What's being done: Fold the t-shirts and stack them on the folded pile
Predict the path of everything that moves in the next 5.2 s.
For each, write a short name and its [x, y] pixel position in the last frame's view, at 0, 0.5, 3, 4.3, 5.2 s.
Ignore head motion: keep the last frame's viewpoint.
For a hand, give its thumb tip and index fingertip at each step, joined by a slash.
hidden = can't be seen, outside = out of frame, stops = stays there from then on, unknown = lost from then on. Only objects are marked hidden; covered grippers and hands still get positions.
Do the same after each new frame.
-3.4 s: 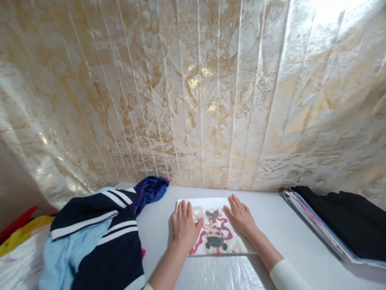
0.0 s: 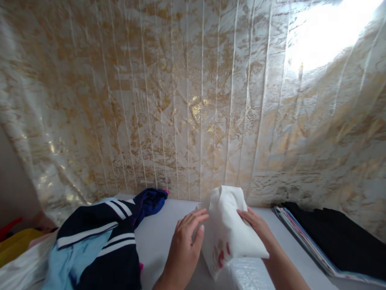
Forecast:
white t-shirt with cartoon print: [229, 230] [230, 263] [227, 263] [219, 258] [222, 263]
left hand: [203, 226]/[211, 218] [202, 242]/[190, 225] [223, 240]/[229, 229] [187, 260]/[188, 261] [186, 258]/[186, 262]
right hand: [240, 214]/[234, 209] [263, 253]/[259, 235] [257, 263]/[248, 256] [196, 222]/[200, 228] [194, 227]/[193, 224]

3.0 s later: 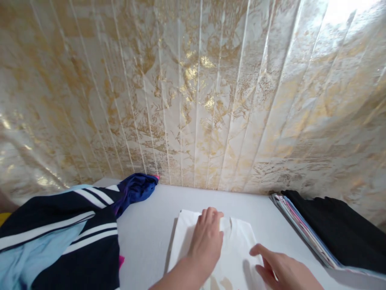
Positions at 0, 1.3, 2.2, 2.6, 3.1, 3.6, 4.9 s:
white t-shirt with cartoon print: [218, 256] [210, 254] [212, 257] stops
left hand: [215, 233]/[223, 220] [173, 254]/[174, 255] [172, 251]/[173, 256] [171, 253]/[180, 237] [191, 260]/[192, 233] [202, 251]/[204, 226] [200, 246]/[195, 220]
right hand: [252, 257]/[242, 248] [185, 213]/[190, 219] [184, 217]/[183, 213] [188, 213]/[181, 214] [217, 224]/[207, 214] [214, 261]/[217, 234] [216, 232]/[207, 217]

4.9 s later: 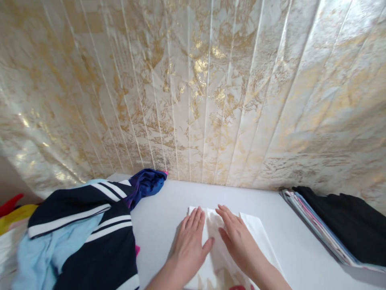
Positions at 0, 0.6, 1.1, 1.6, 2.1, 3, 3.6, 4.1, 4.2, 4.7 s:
left hand: [211, 238]/[205, 213] [213, 240]/[211, 217] [230, 254]/[231, 229] outside/[279, 270] [225, 248]/[228, 227] [226, 257]/[226, 235] [212, 240]/[213, 220] [176, 219]/[180, 218] [179, 221]/[183, 221] [188, 218]/[188, 216]
right hand: [227, 226]/[217, 211] [230, 245]/[233, 225] [276, 224]/[268, 220] [262, 221]/[256, 216] [259, 229]/[250, 214] [234, 238]/[232, 221] [227, 249]/[217, 234] unknown

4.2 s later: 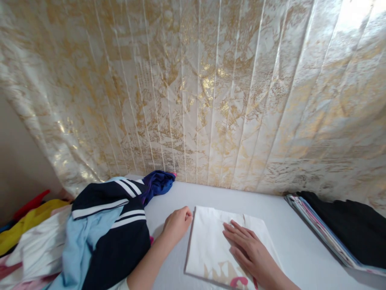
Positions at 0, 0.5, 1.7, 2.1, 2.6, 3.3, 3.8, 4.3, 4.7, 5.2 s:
left hand: [188, 217]/[192, 218] [195, 216]/[195, 214] [190, 241]/[189, 243] [213, 232]/[211, 214] [211, 237]/[209, 216] [191, 223]/[195, 211] [196, 215]/[197, 216] [190, 239]/[190, 227] [184, 247]/[189, 235] [209, 257]/[202, 229]
right hand: [231, 248]/[222, 233] [231, 249]/[222, 233] [229, 250]/[219, 233] [250, 232]/[243, 218] [247, 236]/[245, 219] [201, 209]/[201, 211] [200, 209]/[203, 217] [198, 212]/[198, 216] [200, 216]/[194, 210] [199, 209]/[192, 211]

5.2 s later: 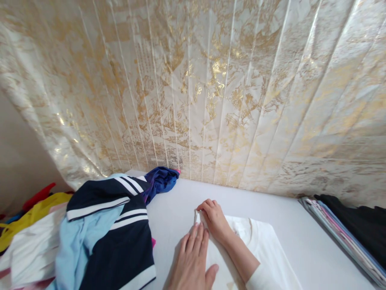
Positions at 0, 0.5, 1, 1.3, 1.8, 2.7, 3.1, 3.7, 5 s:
white t-shirt with cartoon print: [238, 256] [236, 263] [232, 255] [235, 259] [238, 261] [238, 266] [234, 263] [239, 270] [236, 263]
left hand: [216, 266]/[208, 232] [210, 258]/[209, 227] [269, 227]/[268, 225] [275, 235]/[271, 233] [280, 234]/[279, 239] [275, 235]/[278, 236] [270, 229]/[272, 229] [240, 242]/[248, 233] [188, 254]/[193, 237]
right hand: [204, 211]/[197, 211] [281, 237]/[275, 232] [287, 267]/[292, 280] outside outside outside outside outside [198, 220]/[196, 217]

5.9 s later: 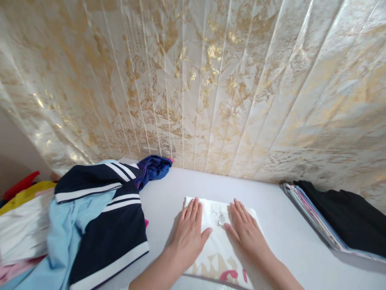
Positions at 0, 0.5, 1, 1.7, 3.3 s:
white t-shirt with cartoon print: [220, 240] [219, 241] [216, 237] [224, 250] [380, 224]
left hand: [208, 229]/[202, 205] [202, 225]/[202, 205] [194, 230]/[193, 210] [187, 232]/[181, 231] [362, 239]/[355, 220]
right hand: [227, 223]/[231, 206] [239, 219]/[238, 204] [234, 230]/[239, 213] [265, 245]/[258, 232] [355, 204]/[359, 201]

